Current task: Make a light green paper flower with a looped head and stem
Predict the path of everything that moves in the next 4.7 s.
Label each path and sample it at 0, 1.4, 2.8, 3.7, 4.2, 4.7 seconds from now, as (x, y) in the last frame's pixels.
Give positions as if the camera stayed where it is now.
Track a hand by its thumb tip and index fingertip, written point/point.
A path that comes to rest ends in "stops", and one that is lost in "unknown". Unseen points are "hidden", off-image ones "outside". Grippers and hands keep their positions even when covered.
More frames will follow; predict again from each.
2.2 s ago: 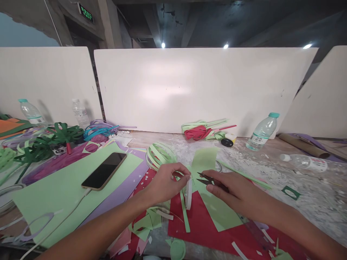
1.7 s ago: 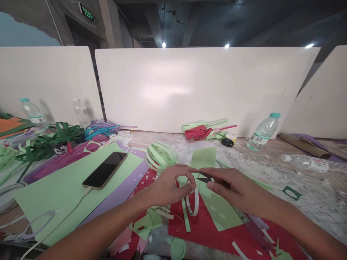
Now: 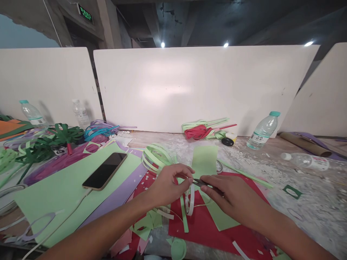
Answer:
small dark thread snips: (202, 184) (222, 185) (225, 187) stops
thin white tape roll: (190, 198) (205, 207) stops
light green paper stem strip: (183, 210) (183, 210) (179, 187) (190, 166) (157, 167) (159, 170)
left hand: (191, 180)/(194, 183) (191, 172)/(189, 176) (181, 177)/(177, 183) (183, 169)/(192, 164) (185, 173)/(194, 167) (188, 178)/(195, 171)
right hand: (205, 187)/(199, 184) (225, 184)/(223, 182) (201, 157)/(202, 162) (201, 179)/(202, 183) (210, 169)/(209, 171) (208, 179)/(202, 178)

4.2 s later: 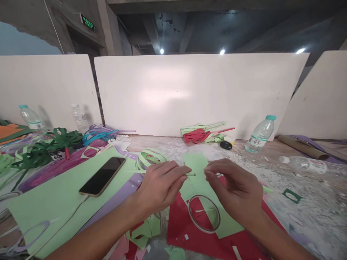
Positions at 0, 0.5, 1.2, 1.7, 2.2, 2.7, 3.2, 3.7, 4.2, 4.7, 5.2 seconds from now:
left hand: (183, 178)/(192, 171) (186, 183)/(193, 176) (187, 183)/(193, 178) (186, 184)/(192, 179) stops
right hand: (208, 174)/(207, 175) (206, 184)/(200, 183) (206, 186)/(200, 185) (206, 188)/(199, 187) (208, 181)/(202, 184) (207, 187)/(199, 188) (207, 189)/(199, 188) (208, 189)/(200, 189) (208, 190)/(199, 191) (206, 187)/(195, 187) (202, 186)/(193, 185)

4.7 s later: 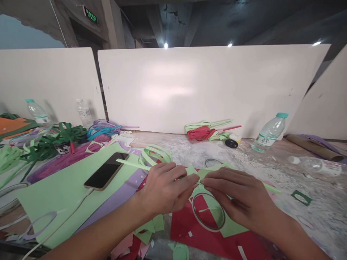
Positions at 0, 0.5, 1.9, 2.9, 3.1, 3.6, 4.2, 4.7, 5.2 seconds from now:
light green paper stem strip: (155, 170) (156, 171) (157, 174) (154, 175) (154, 173) (154, 173) (154, 175) (156, 183) (151, 188)
left hand: (192, 182)/(197, 179) (191, 182)/(196, 179) (194, 182)/(196, 178) (185, 176)/(197, 171) (190, 178)/(196, 172) (193, 180)/(196, 175) (192, 180)/(194, 175) (190, 180)/(196, 174) (188, 180)/(199, 173)
right hand: (213, 186)/(202, 185) (208, 184)/(199, 183) (203, 180)/(200, 184) (205, 170)/(201, 180) (198, 176)/(197, 182) (197, 174)/(199, 185) (201, 171)/(204, 186) (204, 177)/(200, 179) (201, 175)/(199, 175)

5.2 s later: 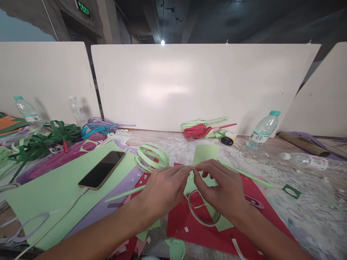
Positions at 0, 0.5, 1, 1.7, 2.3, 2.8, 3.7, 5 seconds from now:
light green paper stem strip: (147, 186) (147, 185) (148, 185) (151, 188) (151, 191) (151, 190) (151, 181) (147, 177)
left hand: (184, 177)/(195, 170) (183, 176)/(193, 172) (182, 177)/(193, 171) (187, 175)/(198, 166) (186, 177)/(199, 168) (183, 180)/(198, 169) (183, 176)/(198, 170) (179, 170)/(189, 164)
right hand: (197, 172)/(195, 172) (197, 172)/(196, 174) (198, 172)/(195, 173) (199, 170)/(198, 173) (200, 169)/(200, 174) (201, 171)/(201, 176) (203, 172)/(203, 176) (207, 160)/(210, 169)

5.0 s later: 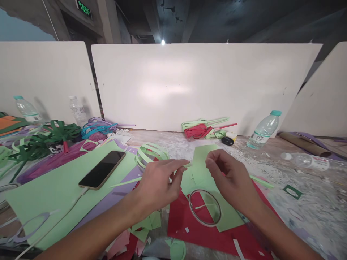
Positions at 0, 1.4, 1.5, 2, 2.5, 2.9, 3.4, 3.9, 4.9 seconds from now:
light green paper stem strip: (148, 177) (194, 167) (193, 168) (191, 169) stops
left hand: (180, 170)/(190, 164) (184, 165)/(189, 164) (183, 166)/(188, 164) stops
right hand: (208, 160)/(210, 169) (197, 175)/(185, 163) (196, 176)/(185, 165) (195, 177)/(182, 166) (194, 178)/(180, 166) (195, 178)/(181, 167) (194, 178)/(181, 166) (195, 178)/(182, 167) (196, 178)/(184, 166)

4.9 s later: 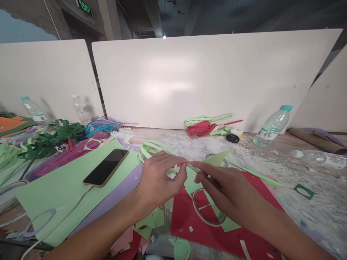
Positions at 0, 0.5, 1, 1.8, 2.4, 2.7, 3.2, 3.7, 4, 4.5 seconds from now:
light green paper stem strip: (194, 168) (240, 174) (252, 182) (245, 179) (251, 181) (247, 187) (270, 141) (241, 74) (241, 89) (266, 118)
light green looped paper flower head: (155, 152) (155, 152) (155, 152) (167, 171) (167, 176) (166, 177) (170, 168) (188, 178) (202, 174) (207, 172)
left hand: (184, 164)/(190, 164) (182, 162)/(183, 169) (167, 167)/(172, 171) (179, 172)/(184, 169) (179, 173)/(185, 173) (178, 172)/(185, 171) (181, 161)/(184, 156) (197, 150)/(199, 147) (165, 139)/(168, 147) (184, 184)/(190, 172)
right hand: (200, 177)/(187, 164) (205, 172)/(193, 169) (202, 168)/(193, 164) (200, 177)/(195, 176) (201, 179)/(190, 179) (197, 177)/(191, 169) (204, 161)/(207, 169) (194, 125)/(204, 143) (202, 125)/(212, 137) (228, 138)/(233, 146)

